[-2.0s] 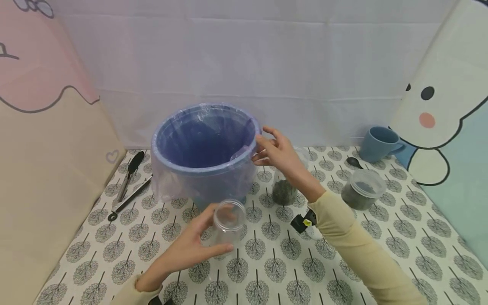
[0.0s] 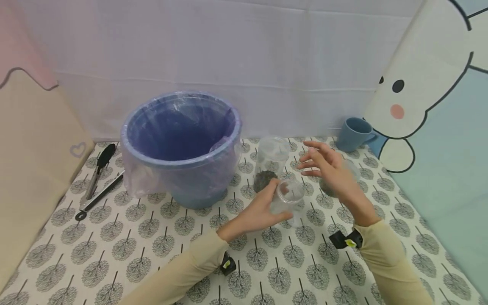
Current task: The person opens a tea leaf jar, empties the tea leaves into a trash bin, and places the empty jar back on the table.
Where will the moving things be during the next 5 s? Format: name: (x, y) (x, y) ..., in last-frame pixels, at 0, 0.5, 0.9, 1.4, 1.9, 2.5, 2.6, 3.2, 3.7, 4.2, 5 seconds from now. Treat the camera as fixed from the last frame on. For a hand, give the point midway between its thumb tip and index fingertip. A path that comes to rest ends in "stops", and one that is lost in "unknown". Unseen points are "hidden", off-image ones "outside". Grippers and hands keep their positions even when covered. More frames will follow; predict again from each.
small empty clear jar: (288, 197) (306, 183) (307, 174) (308, 170) (306, 173) (307, 174) (305, 177) stops
left hand: (290, 200) (306, 184) (308, 177) (306, 174) (305, 173) (304, 170) (305, 168) (323, 168) (312, 192) (263, 210) (213, 217)
right hand: (304, 146) (337, 148) (350, 157) (356, 166) (356, 168) (355, 166) (355, 165) (355, 163) (358, 159) (355, 158) (346, 163)

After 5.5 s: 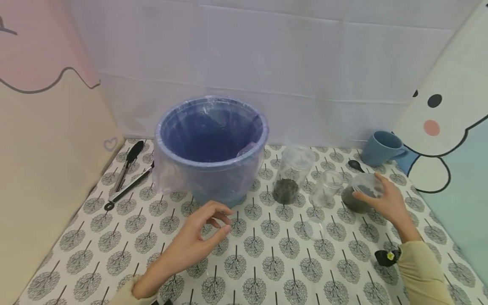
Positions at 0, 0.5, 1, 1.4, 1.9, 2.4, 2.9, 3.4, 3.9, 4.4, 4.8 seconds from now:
wide clear jar of tea leaves: (361, 194) (368, 191) (375, 194) (370, 198) (357, 204) (331, 209) (310, 211) (287, 212) (278, 215) (272, 215) (273, 214)
wide translucent jar lid: (368, 185) (377, 181) (386, 184) (382, 188) (370, 194) (340, 200) (317, 201) (293, 204) (282, 207) (277, 208) (277, 208)
left hand: (230, 222) (228, 222) (230, 223) (232, 222) (238, 222) (248, 222) (261, 222) (272, 220) (277, 217) stops
right hand: (364, 182) (374, 179) (381, 179) (375, 183) (361, 189) (330, 194) (307, 197) (285, 201) (272, 204) (268, 206) (268, 207)

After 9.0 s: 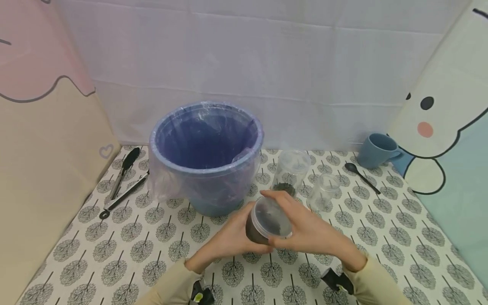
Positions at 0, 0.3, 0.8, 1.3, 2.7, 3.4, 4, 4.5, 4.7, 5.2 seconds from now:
wide clear jar of tea leaves: (268, 222) (267, 221) (267, 224) (268, 225) (266, 222) (263, 223) (259, 223) (256, 228) (253, 230) (233, 232)
wide translucent jar lid: (272, 218) (272, 216) (272, 221) (274, 220) (329, 204) (355, 216) (351, 220) (348, 220) (345, 218) (345, 218)
left hand: (269, 227) (270, 225) (268, 225) (270, 227) (268, 226) (266, 225) (261, 225) (259, 228) (256, 231) (236, 233)
right hand: (263, 215) (260, 209) (259, 217) (262, 217) (323, 200) (352, 214) (344, 217) (343, 224) (348, 212) (311, 147)

